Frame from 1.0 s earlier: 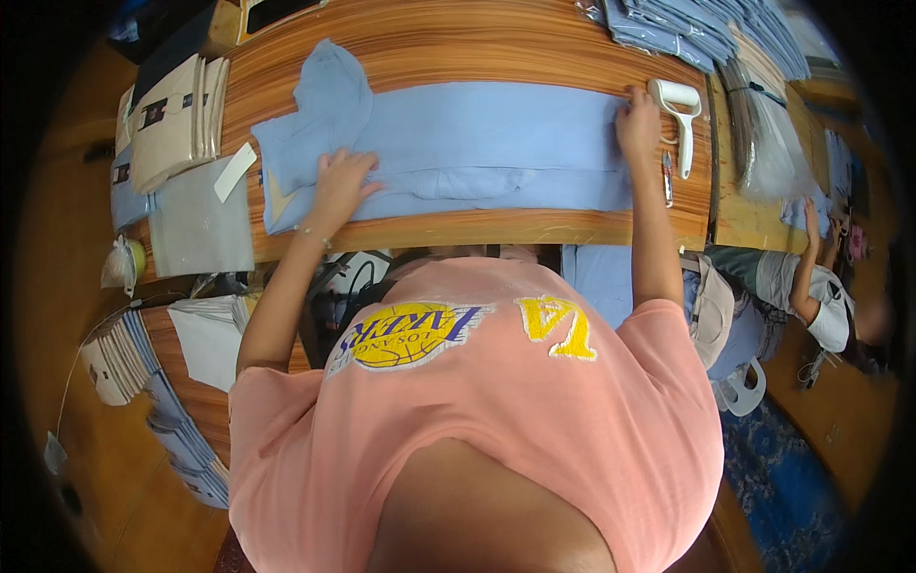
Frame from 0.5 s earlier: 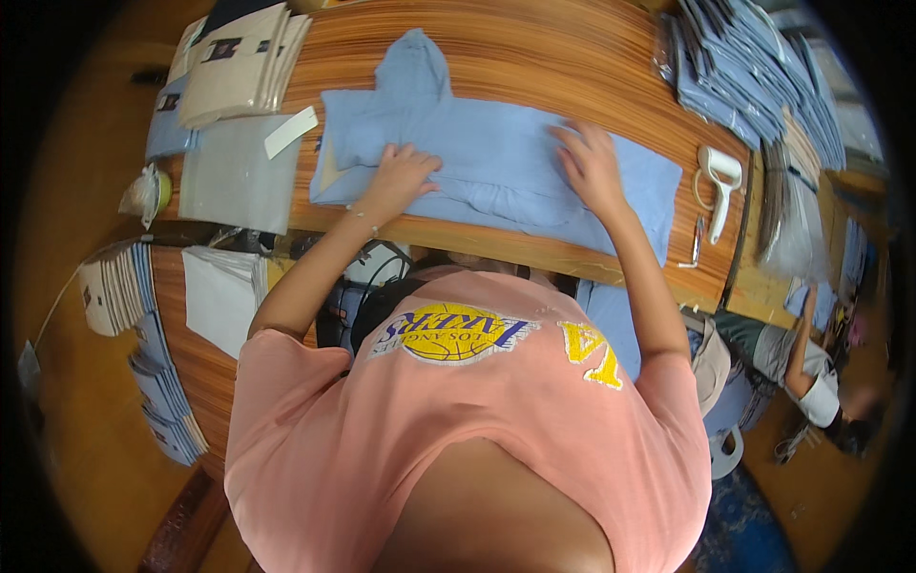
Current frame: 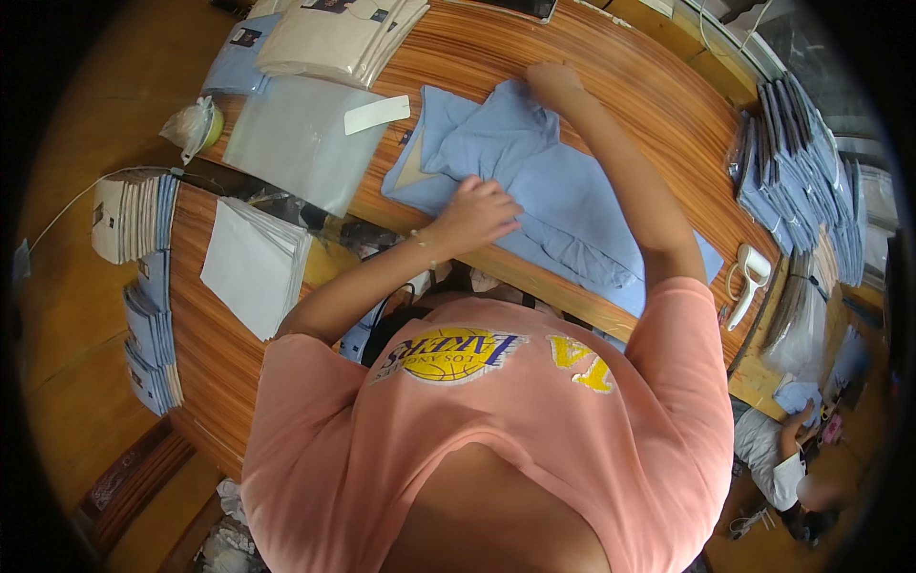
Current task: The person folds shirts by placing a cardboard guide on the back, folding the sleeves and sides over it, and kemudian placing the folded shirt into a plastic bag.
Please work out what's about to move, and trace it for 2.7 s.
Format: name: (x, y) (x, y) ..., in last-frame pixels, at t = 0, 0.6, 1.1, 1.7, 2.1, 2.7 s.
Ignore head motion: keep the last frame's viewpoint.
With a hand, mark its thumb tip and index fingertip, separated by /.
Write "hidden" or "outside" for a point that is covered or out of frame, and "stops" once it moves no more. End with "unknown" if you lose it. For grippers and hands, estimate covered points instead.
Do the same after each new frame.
light blue shirt: (551, 193) (547, 206) (559, 208) (568, 211) (582, 216) (579, 221)
left hand: (509, 213)/(511, 201) (511, 172)/(504, 178) (455, 114)/(446, 108) (609, 261)/(636, 233) (647, 248)/(648, 239) (646, 275)/(669, 260)
right hand: (539, 93)/(532, 86) (580, 245)/(581, 223) (654, 224)/(655, 219) (683, 285)/(705, 290) (681, 277)/(682, 261) (652, 283)/(659, 273)

